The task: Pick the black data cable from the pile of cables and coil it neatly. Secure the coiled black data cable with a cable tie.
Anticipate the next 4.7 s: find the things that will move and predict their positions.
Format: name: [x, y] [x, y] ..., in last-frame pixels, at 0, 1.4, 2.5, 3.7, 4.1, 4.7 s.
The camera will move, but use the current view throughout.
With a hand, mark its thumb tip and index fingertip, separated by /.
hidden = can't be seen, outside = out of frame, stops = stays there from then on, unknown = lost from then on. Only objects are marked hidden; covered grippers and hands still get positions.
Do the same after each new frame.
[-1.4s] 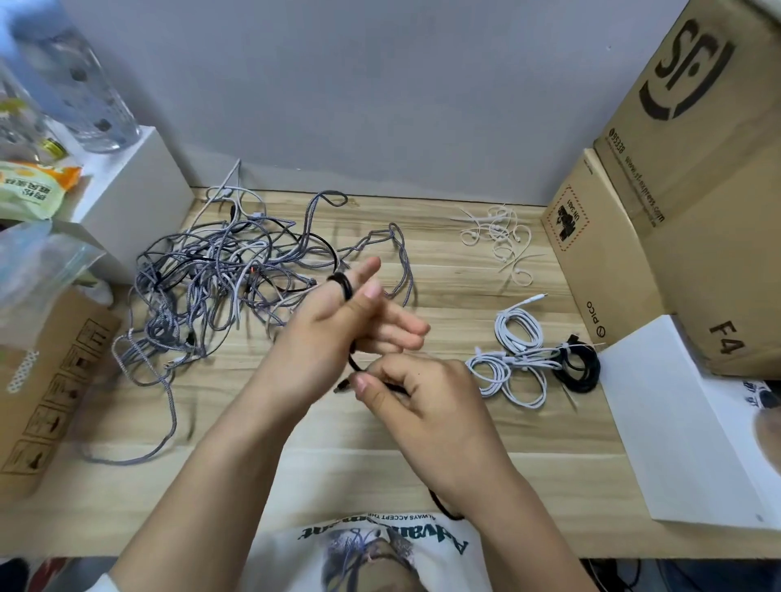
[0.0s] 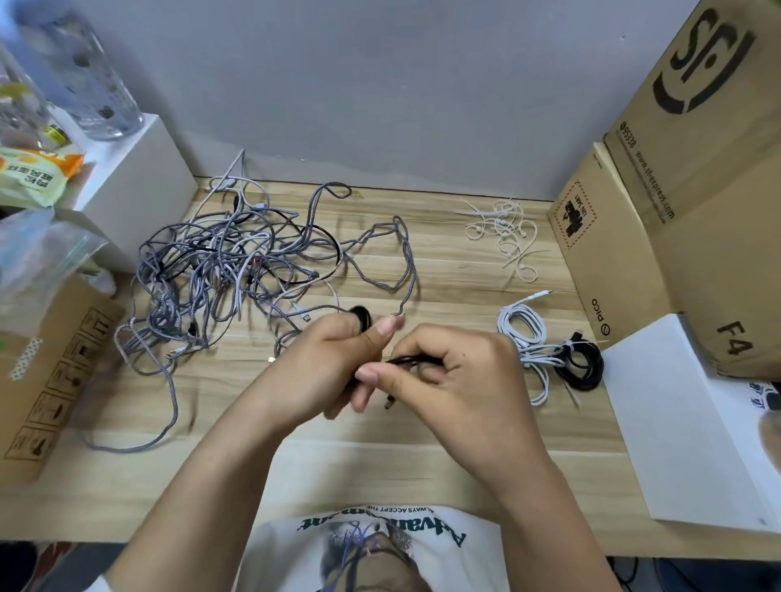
black data cable: [381, 352] [371, 349] [386, 358] [428, 290] [412, 272] [403, 263]
white cable tie: hidden hidden hidden hidden [514, 250] [550, 249]
left hand: [406, 314]/[380, 379] [369, 311]/[378, 389] [402, 324]/[368, 388] [421, 258]/[433, 287] [400, 256]/[400, 278] [387, 248]/[390, 271]
right hand: [356, 368]/[378, 360] [364, 337]/[381, 340] [366, 366]/[387, 347] [433, 226]/[436, 281] [521, 240]/[526, 237] [552, 271]/[545, 266]

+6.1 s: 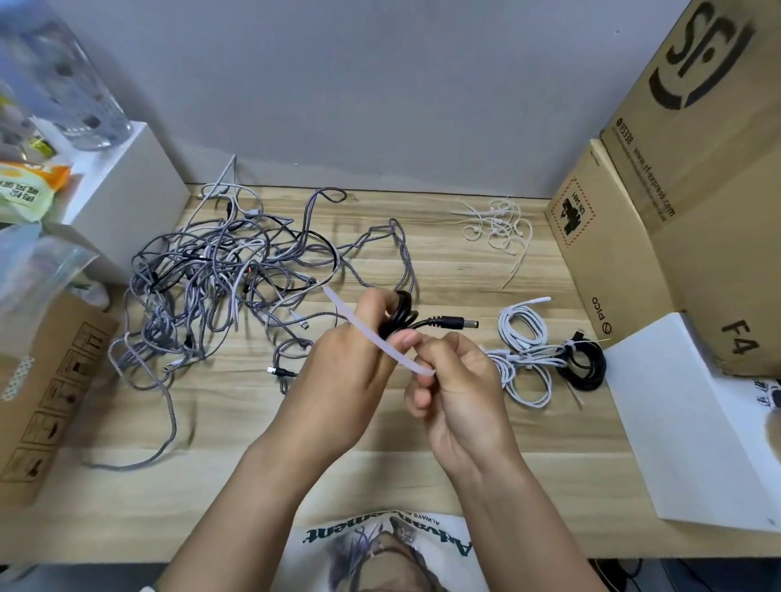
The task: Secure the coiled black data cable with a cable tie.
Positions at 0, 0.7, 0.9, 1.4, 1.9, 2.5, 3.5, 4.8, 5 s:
black data cable: [400, 317] [395, 324] [398, 329] [383, 332] [390, 321] [382, 354] [369, 339] [382, 384] [381, 383]
white cable tie: [381, 341] [384, 330] [384, 324] [410, 348] [398, 329] [398, 370] [392, 380] [394, 392] [390, 388]
left hand: [416, 327]/[405, 324] [400, 327]/[403, 352] [403, 340]/[405, 353] [391, 317]/[391, 349] [409, 324]/[402, 342] [411, 371]/[388, 374] [374, 347]/[366, 345] [387, 366]/[372, 386] [410, 359]/[383, 384]
right hand: [409, 345]/[434, 356] [395, 347]/[408, 354] [393, 346]/[383, 353] [415, 339]/[423, 390] [401, 334]/[409, 384] [395, 345]/[405, 353] [436, 327]/[407, 408] [395, 348]/[388, 421] [385, 360]/[384, 416]

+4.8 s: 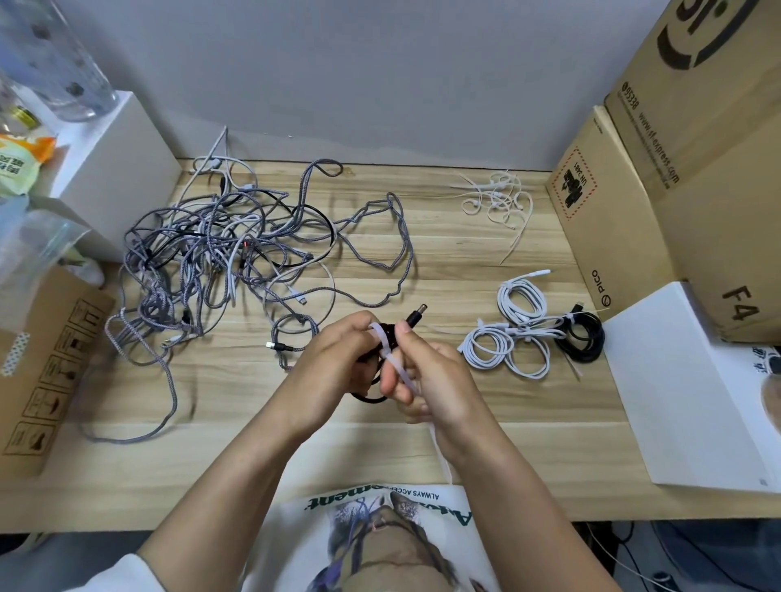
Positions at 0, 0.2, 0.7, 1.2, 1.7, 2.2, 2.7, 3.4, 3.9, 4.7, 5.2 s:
black data cable: [381, 352] [379, 351] [385, 340] [384, 323] [398, 338] [403, 347] [386, 349] [384, 356] [414, 399] [482, 412] [503, 403]
white cable tie: [393, 360] [389, 356] [380, 342] [391, 318] [409, 325] [406, 343] [388, 350] [410, 377] [434, 402] [507, 398] [522, 385]
left hand: [385, 334]/[371, 354] [408, 326]/[381, 352] [388, 314]/[380, 348] [404, 320]/[379, 340] [431, 346]/[397, 351] [426, 357]/[390, 357] [409, 353]/[376, 356] [405, 373]/[396, 360] [427, 406]/[418, 402] [471, 404]/[466, 386] [477, 408]/[493, 394]
right hand: [393, 317]/[386, 388] [383, 329]/[383, 383] [374, 348]/[403, 383] [455, 298]/[406, 338] [446, 314]/[469, 337] [422, 345]/[453, 360] [395, 344]/[403, 336] [399, 340]/[403, 346] [397, 326]/[402, 296] [487, 405]/[477, 381] [510, 392]/[507, 370]

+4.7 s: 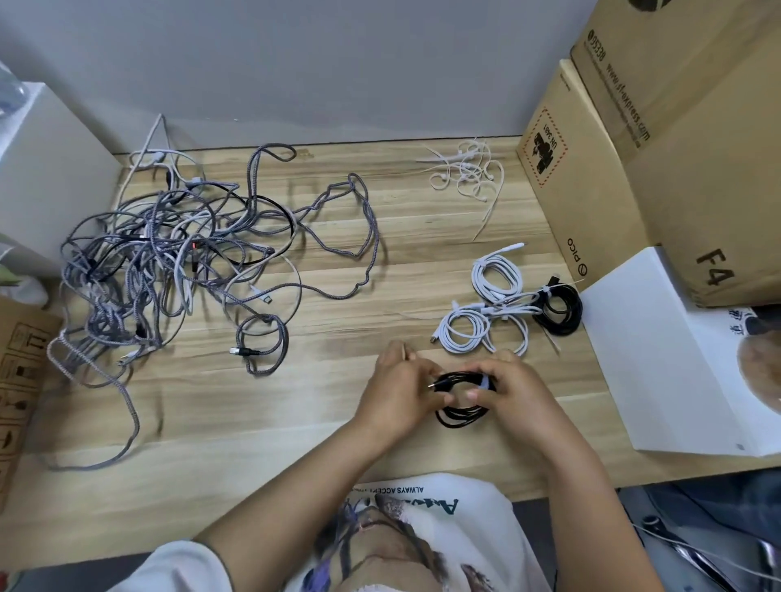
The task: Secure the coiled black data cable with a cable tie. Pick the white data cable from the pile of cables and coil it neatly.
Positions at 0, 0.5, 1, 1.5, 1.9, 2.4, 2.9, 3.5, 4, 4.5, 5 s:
black data cable: [461, 398] [483, 384] stops
white cable tie: [484, 383] [500, 366] stops
white data cable: [290, 278] [290, 278] [290, 278] [290, 278] [290, 278] [290, 278] [290, 278] [313, 283] [310, 290] [308, 310] [314, 327]
gray braided cable: [261, 342] [261, 342] [261, 342] [266, 340] [281, 330] [268, 321] [252, 304] [266, 330] [234, 358] [184, 429] [184, 429]
left hand: [448, 393]/[443, 373] [456, 394]/[472, 378] [351, 356]/[363, 345] [266, 359]/[268, 350] [308, 373]/[314, 367] [306, 364]/[308, 369] [283, 304]/[278, 308] [275, 311]/[284, 286] [255, 318]/[248, 314] [289, 292]/[320, 306] [262, 242]/[264, 233]
right hand: [465, 392]/[453, 367] [489, 374]/[485, 352] [378, 364]/[368, 357] [286, 346]/[299, 335] [302, 312]/[292, 293] [278, 327]/[263, 319] [276, 325]/[276, 319] [296, 335]/[302, 327] [301, 324]/[314, 334] [296, 293]/[296, 339] [345, 374]/[367, 404]

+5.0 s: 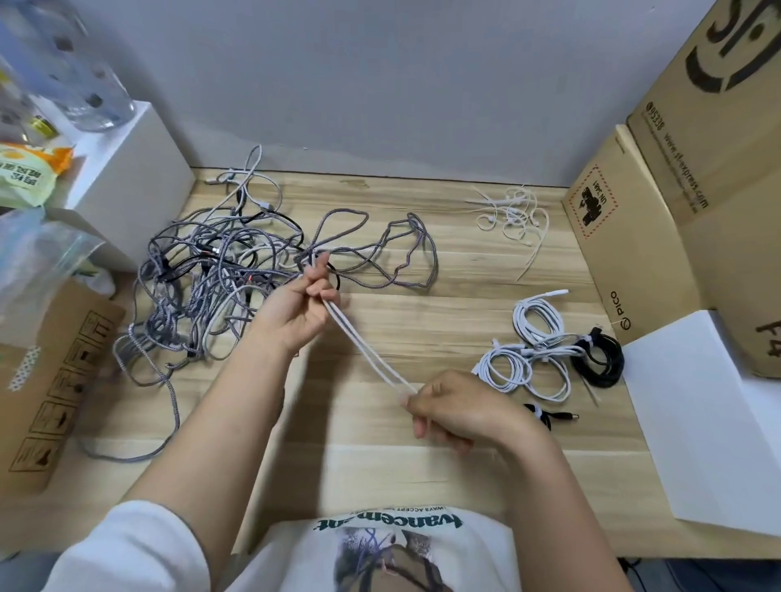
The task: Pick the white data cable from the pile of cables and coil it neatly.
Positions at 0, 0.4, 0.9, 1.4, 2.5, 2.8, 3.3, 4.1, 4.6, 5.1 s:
white data cable: [366, 348] [369, 358] [330, 313] [360, 340] [388, 306] [385, 320] [432, 337] [395, 362] [449, 359] [461, 323]
tangled pile of gray cables: [226, 275] [222, 282] [217, 277] [219, 290] [219, 290] [219, 290] [219, 290] [219, 290] [220, 302] [245, 249]
gray braided cable: [270, 431] [270, 431] [270, 431] [270, 431] [270, 431] [270, 431] [270, 431] [255, 420] [250, 416] [314, 281]
left hand: [327, 262]/[331, 255] [354, 286]/[364, 284] [298, 255]/[298, 251] [374, 275]/[382, 279] [397, 253]/[413, 248] [409, 279]/[424, 270] [277, 238]/[276, 247] [398, 374]/[393, 379] [328, 394]/[287, 362] [335, 270]/[311, 249]
right hand: [394, 398]/[415, 431] [344, 331]/[346, 326] [339, 311]/[386, 373] [354, 300]/[361, 305] [374, 285]/[376, 267] [382, 286]/[392, 317] [443, 303]/[461, 337] [386, 346]/[385, 335] [460, 287]/[437, 307] [466, 264]/[443, 287]

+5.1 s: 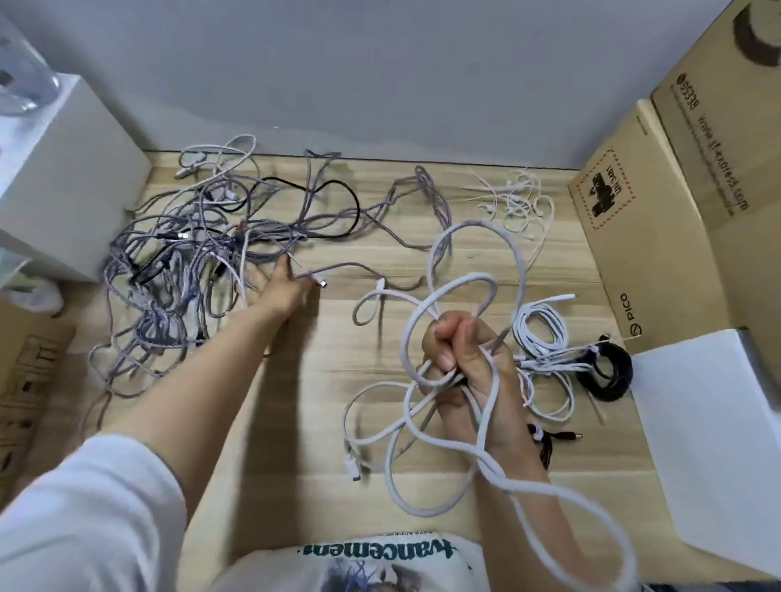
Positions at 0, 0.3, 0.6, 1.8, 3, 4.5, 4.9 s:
white data cable: [458, 391] [448, 390] [416, 396] [343, 443] [366, 438] [391, 421] [391, 447]
gray braided cable: [287, 299] [294, 393] [294, 393] [294, 393] [294, 393] hidden hidden
left hand: [314, 276]/[287, 250] [328, 274]/[323, 256] [324, 302]/[343, 328] [318, 340]/[347, 349] [294, 299]/[320, 329] [308, 318]/[311, 363] [358, 368]/[330, 402]
right hand: [465, 316]/[435, 336] [457, 311]/[429, 333] [405, 332]/[391, 331] [333, 404]/[341, 374] [439, 327]/[433, 334] [470, 323]/[446, 352] [376, 387]/[354, 412]

